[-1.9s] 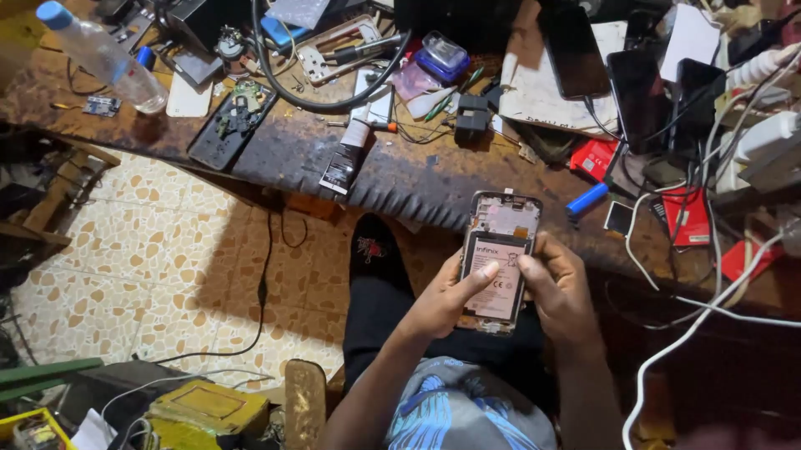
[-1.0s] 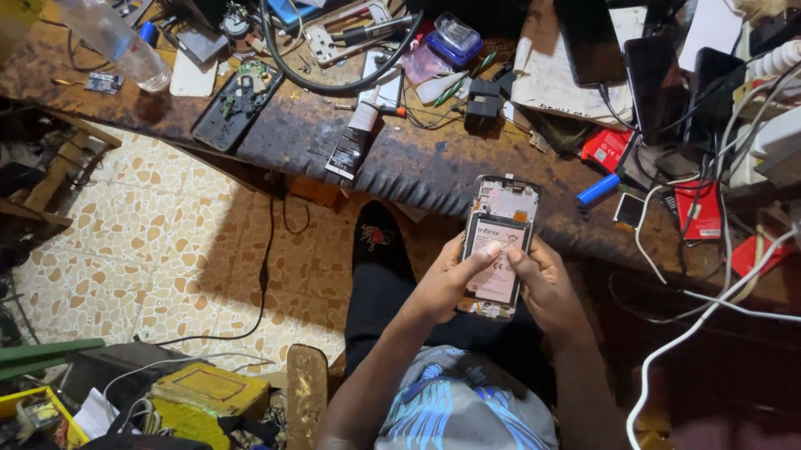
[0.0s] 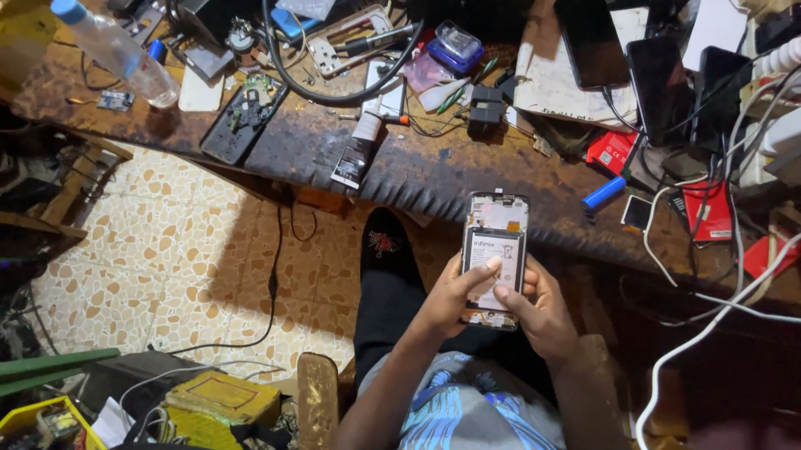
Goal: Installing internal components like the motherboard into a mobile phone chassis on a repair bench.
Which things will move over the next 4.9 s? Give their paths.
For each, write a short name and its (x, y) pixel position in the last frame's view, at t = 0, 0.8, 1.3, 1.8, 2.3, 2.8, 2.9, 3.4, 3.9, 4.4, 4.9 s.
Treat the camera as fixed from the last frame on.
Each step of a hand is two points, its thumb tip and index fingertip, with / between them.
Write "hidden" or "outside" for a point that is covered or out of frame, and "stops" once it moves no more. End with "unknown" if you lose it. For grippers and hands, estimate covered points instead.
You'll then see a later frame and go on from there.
open phone chassis with battery: (494, 260) (473, 253) (439, 275) (393, 272) (325, 260) (278, 241) (272, 240) (264, 234) (261, 211) (309, 222) (466, 277)
green phone motherboard: (257, 94) (257, 94) (257, 94) (257, 94) (257, 94) (257, 94) (257, 94) (253, 99) (250, 83) (303, 104) (511, 211)
left hand: (504, 258)/(503, 255) (478, 250)/(482, 243) (447, 273)/(455, 270) (404, 267)/(407, 264) (318, 259)/(335, 247) (269, 242)/(300, 223) (260, 240)/(294, 223) (248, 234)/(278, 209) (245, 210)/(268, 186) (295, 221)/(322, 205) (454, 274)/(478, 262)
right hand: (487, 285)/(494, 268) (500, 232)/(484, 238) (461, 250)/(460, 232) (430, 238)/(427, 231) (294, 137)/(285, 128) (242, 88)/(256, 94) (244, 95)/(261, 95) (246, 90)/(275, 71) (253, 69)/(247, 64) (299, 88)/(301, 70) (510, 207)/(506, 175)

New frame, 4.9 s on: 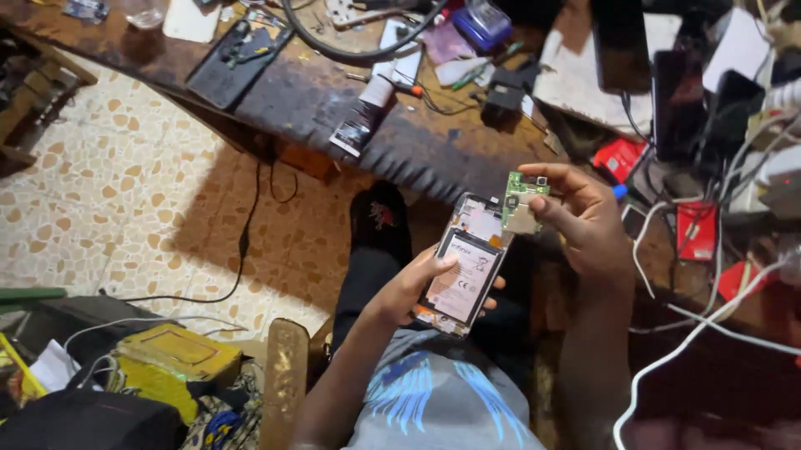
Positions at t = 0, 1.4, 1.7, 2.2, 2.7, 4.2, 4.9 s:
open phone chassis with battery: (467, 265) (492, 290) (490, 287) (492, 288) (497, 292) (500, 292) (505, 297)
green phone motherboard: (524, 204) (513, 240) (508, 240) (508, 243) (518, 247) (523, 247) (525, 256)
left hand: (456, 261)/(480, 251) (486, 290)/(508, 280) (484, 284)/(506, 269) (488, 289)/(509, 283) (490, 293)/(513, 286) (495, 294)/(516, 280) (501, 302)/(522, 290)
right hand: (526, 200)/(525, 166) (531, 240)/(539, 228) (527, 239)/(536, 231) (530, 244)/(544, 236) (540, 245)/(550, 238) (530, 261)/(546, 229) (551, 263)/(557, 243)

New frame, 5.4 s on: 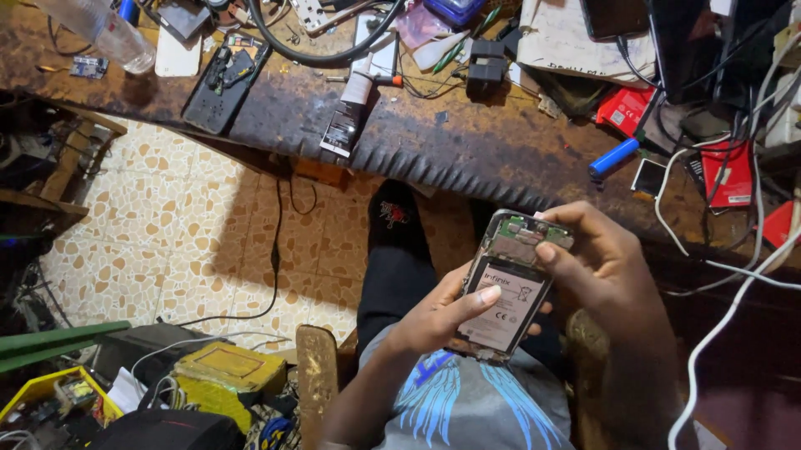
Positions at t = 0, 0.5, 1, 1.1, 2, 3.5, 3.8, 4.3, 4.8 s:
open phone chassis with battery: (511, 286) (517, 280) (515, 276) (512, 275) (503, 280) (426, 74) stops
green phone motherboard: (527, 241) (537, 234) (540, 235) (541, 235) (578, 269) (547, 168) (552, 168) (507, 172) (497, 177)
left hand: (497, 293)/(526, 273) (505, 270)/(541, 273) (509, 274)/(533, 277) (506, 273)/(538, 275) (500, 282)/(533, 276) (428, 65)/(400, 43) (425, 58)/(405, 42) (503, 154)/(515, 165) (495, 158)/(515, 164)
right hand: (539, 250)/(537, 229) (547, 253)/(559, 211) (549, 260)/(560, 225) (551, 260)/(550, 204) (607, 273)/(595, 212) (556, 178)/(564, 156) (563, 179)/(571, 157) (518, 223)/(512, 216) (484, 339)/(479, 335)

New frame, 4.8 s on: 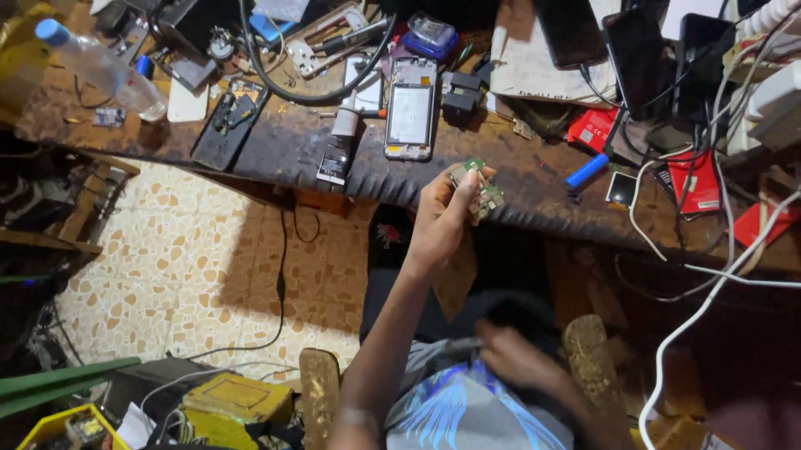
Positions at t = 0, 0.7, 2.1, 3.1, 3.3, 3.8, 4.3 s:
green phone motherboard: (477, 190) (455, 206) (464, 215) (470, 234) (465, 233) (479, 236) (483, 229)
left hand: (473, 174)/(493, 178) (450, 192)/(467, 197) (470, 211)/(486, 212) (481, 234)/(488, 239) (475, 233)/(480, 246) (485, 228)/(492, 247) (496, 221)/(502, 229)
right hand: (486, 352)/(481, 348) (507, 325)/(487, 309) (484, 230)/(492, 211) (490, 247)/(497, 241) (485, 252)/(492, 242) (503, 301)/(490, 281) (532, 244)/(531, 235)

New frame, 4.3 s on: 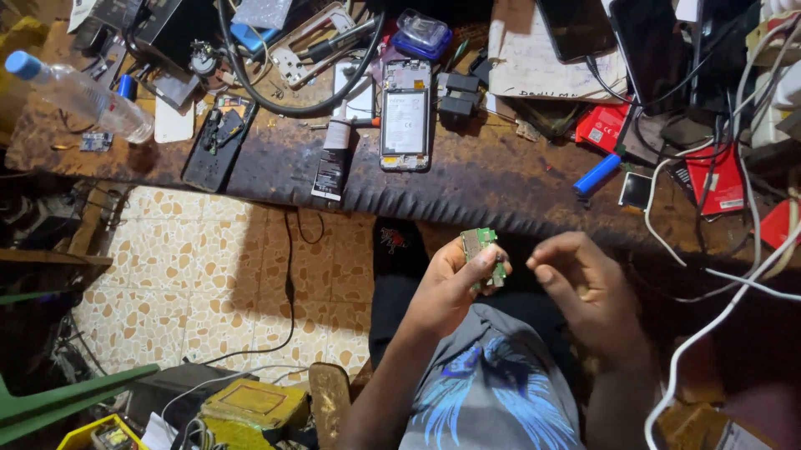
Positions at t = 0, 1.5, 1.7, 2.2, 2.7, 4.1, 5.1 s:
green phone motherboard: (483, 256) (470, 217) (474, 215) (484, 225) (486, 224) (502, 235) (521, 249)
left hand: (496, 249)/(504, 255) (485, 208)/(489, 224) (486, 204)/(497, 217) (489, 231)/(502, 219) (493, 225)/(505, 215) (516, 231)/(523, 242) (528, 243)/(540, 262)
right hand: (537, 269)/(535, 258) (503, 216)/(504, 219) (510, 222)/(511, 215) (515, 226)/(521, 225) (525, 230)/(525, 230) (528, 245)/(527, 238) (560, 258)/(555, 255)

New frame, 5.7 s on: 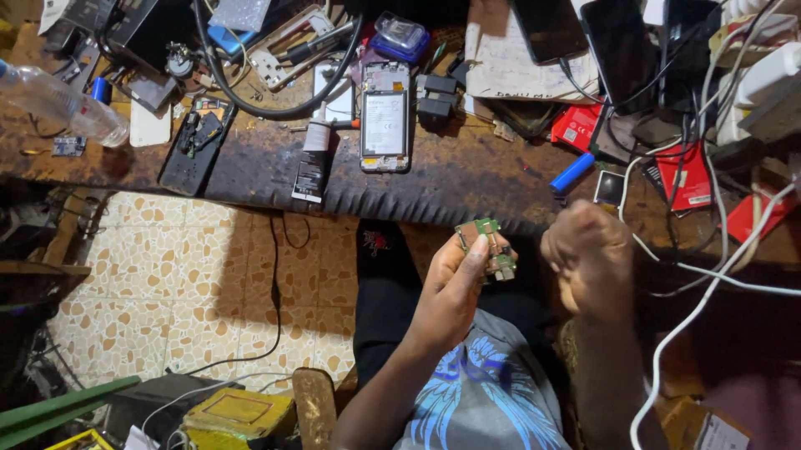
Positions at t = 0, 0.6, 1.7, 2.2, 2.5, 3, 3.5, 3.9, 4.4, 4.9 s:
green phone motherboard: (486, 247) (482, 236) (491, 242) (484, 254) (487, 258) (491, 245) (498, 254) (495, 252) (494, 244) (473, 232)
left hand: (481, 238)/(502, 243) (480, 232)/(500, 228) (504, 243)/(512, 235) (501, 253)/(506, 253) (504, 257)/(507, 257) (502, 242)/(510, 246) (510, 252)/(517, 262) (503, 246)/(516, 249) (494, 232)/(511, 238) (468, 223)/(481, 190)
right hand: (582, 216)/(567, 247) (522, 247)/(535, 214) (520, 246)/(524, 241) (524, 257)/(520, 253) (522, 260)/(523, 257) (515, 249)/(513, 255) (528, 271)/(524, 274) (525, 252)/(520, 257) (542, 230)/(535, 231) (485, 231)/(473, 193)

